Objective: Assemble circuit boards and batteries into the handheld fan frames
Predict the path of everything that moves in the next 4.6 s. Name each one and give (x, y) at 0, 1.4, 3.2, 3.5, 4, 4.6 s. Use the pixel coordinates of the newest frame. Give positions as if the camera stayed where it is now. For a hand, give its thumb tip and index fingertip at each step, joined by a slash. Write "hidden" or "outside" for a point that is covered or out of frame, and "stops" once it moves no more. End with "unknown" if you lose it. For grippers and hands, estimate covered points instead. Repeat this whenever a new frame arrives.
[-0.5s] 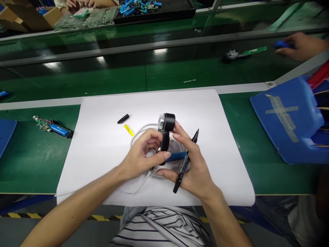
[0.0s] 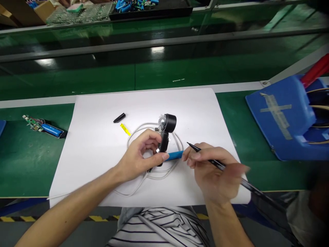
black handheld fan frame with wired blue battery: (164, 137) (173, 146) (4, 160) outside outside (67, 139)
black marker pen: (226, 170) (219, 186) (128, 189) (192, 195) (209, 190) (200, 187)
left hand: (168, 156)/(161, 145) (174, 162)/(169, 152) outside/(15, 152) outside (4, 136)/(0, 137) (100, 132)/(98, 122)
right hand: (246, 168)/(195, 163) (178, 155)/(183, 172) (117, 182)/(106, 172) (162, 175)/(167, 158) (185, 168)/(186, 159) (182, 169)/(179, 159)

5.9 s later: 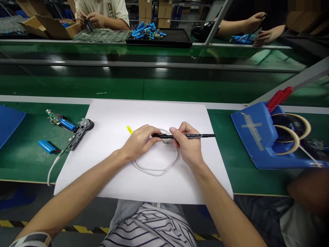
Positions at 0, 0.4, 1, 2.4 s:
black handheld fan frame with wired blue battery: (81, 133) (81, 133) (81, 133) (68, 130)
black marker pen: (189, 137) (188, 140) (188, 149) (173, 141)
black marker cap: (158, 136) (162, 139) (169, 153) (166, 152)
left hand: (161, 138)/(161, 136) (167, 142)/(164, 142) (162, 141)/(161, 140) (59, 139)/(67, 137)
right hand: (170, 127)/(179, 136) (168, 129)/(180, 143) (166, 142)/(174, 152) (159, 143)/(162, 145)

